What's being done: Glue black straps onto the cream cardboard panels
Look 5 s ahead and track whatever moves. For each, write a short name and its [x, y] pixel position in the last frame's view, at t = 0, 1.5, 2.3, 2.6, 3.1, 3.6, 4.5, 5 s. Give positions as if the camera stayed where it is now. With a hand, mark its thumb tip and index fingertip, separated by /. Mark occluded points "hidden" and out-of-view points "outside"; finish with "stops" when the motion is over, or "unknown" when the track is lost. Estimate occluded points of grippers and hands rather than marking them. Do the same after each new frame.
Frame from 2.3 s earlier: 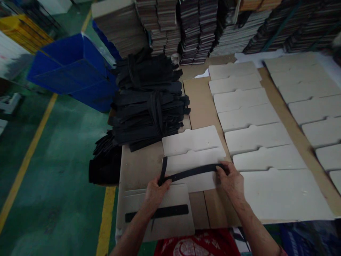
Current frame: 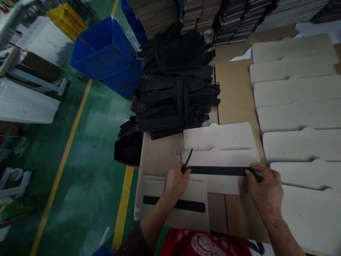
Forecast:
black strap: [218, 171] [218, 170] [217, 173] [230, 170] [177, 202] stops
black strap: [183, 169] [191, 167] [184, 160] [184, 159] [135, 195] [155, 215] [216, 149] [217, 142]
cream cardboard panel: [221, 171] [221, 171] [220, 176] [232, 173] [174, 208] [178, 201] stops
left hand: [189, 170]/[187, 170] [193, 169]/[190, 167] [192, 171]/[182, 160] [195, 167]/[187, 159] [146, 203]/[145, 186] [166, 194]/[173, 201] [189, 155]/[188, 154] [192, 146]/[191, 148]
right hand: [249, 171]/[252, 168] [241, 167]/[248, 169] [244, 170]/[252, 169] [264, 180]/[277, 181] [202, 200]/[212, 189] [193, 189]/[195, 177] [248, 147]/[251, 144] [248, 140]/[249, 138]

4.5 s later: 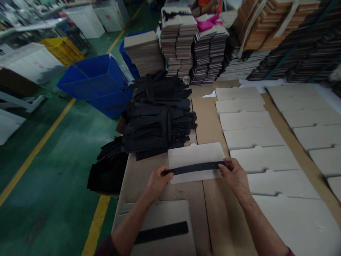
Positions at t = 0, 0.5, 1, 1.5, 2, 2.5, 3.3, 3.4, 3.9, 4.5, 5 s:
black strap: [196, 167] [197, 161] [197, 160] [196, 161] [199, 161] [197, 162] stops
left hand: [173, 174]/[173, 173] [176, 165]/[175, 167] [177, 165]/[175, 167] [176, 165]/[175, 167] [176, 171]/[177, 172] [175, 166]/[174, 168] [175, 166]/[174, 168] [174, 166]/[172, 166] [177, 166]/[179, 165] [179, 165]/[176, 165] [177, 170]/[168, 164]
right hand: [220, 163]/[223, 161] [221, 158]/[222, 155] [221, 157]/[222, 155] [220, 158]/[221, 154] [220, 158]/[219, 159] [219, 159]/[219, 159] [219, 159]/[219, 159] [219, 159]/[219, 159] [218, 158]/[217, 157] [214, 159]/[219, 159] [213, 158]/[222, 151]

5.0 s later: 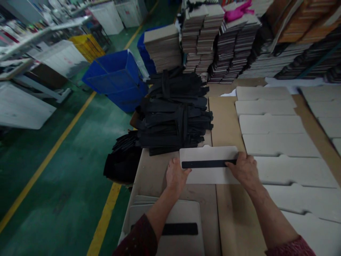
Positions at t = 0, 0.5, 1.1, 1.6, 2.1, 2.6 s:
black strap: [209, 164] [214, 172] [170, 234] [163, 233] [158, 234] hidden
cream cardboard panel: [209, 165] [216, 175] [168, 240] [160, 240] [153, 246] hidden
stack of cream panels with black straps: [166, 225] [166, 225] [166, 225] [166, 225] [161, 234] [168, 211]
left hand: [188, 170]/[180, 162] [190, 170]/[184, 165] [136, 234]/[136, 232] [135, 237]/[129, 219] [134, 240]/[135, 222] [133, 203]/[141, 194]
right hand: [228, 162]/[238, 156] [233, 170]/[239, 165] [194, 233]/[201, 222] [187, 229]/[203, 216] [183, 234]/[189, 224] [191, 212]/[197, 193]

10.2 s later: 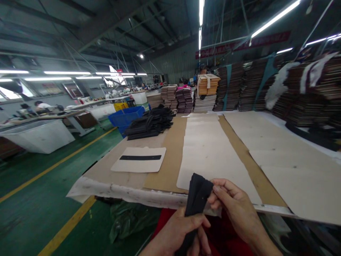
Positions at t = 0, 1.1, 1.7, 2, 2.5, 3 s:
bunch of black straps: [194, 211] [162, 192] [180, 169] stops
black strap: hidden [211, 199] [212, 171] stops
left hand: [204, 213]/[208, 224] [177, 195]/[175, 196] [183, 167]/[183, 167] stops
right hand: [214, 185]/[210, 186] [252, 197]/[248, 195] [239, 173]/[242, 176] stops

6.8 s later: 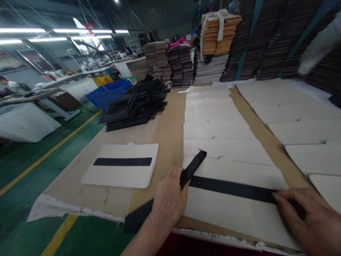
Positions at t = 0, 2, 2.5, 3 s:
bunch of black straps: [182, 181] [171, 207] [110, 134] [57, 112]
cream cardboard panel: [234, 197] [246, 234] [173, 179] [97, 129]
left hand: [185, 179]/[185, 177] [166, 217]/[178, 211] [120, 161]/[113, 148] [48, 132]/[65, 129]

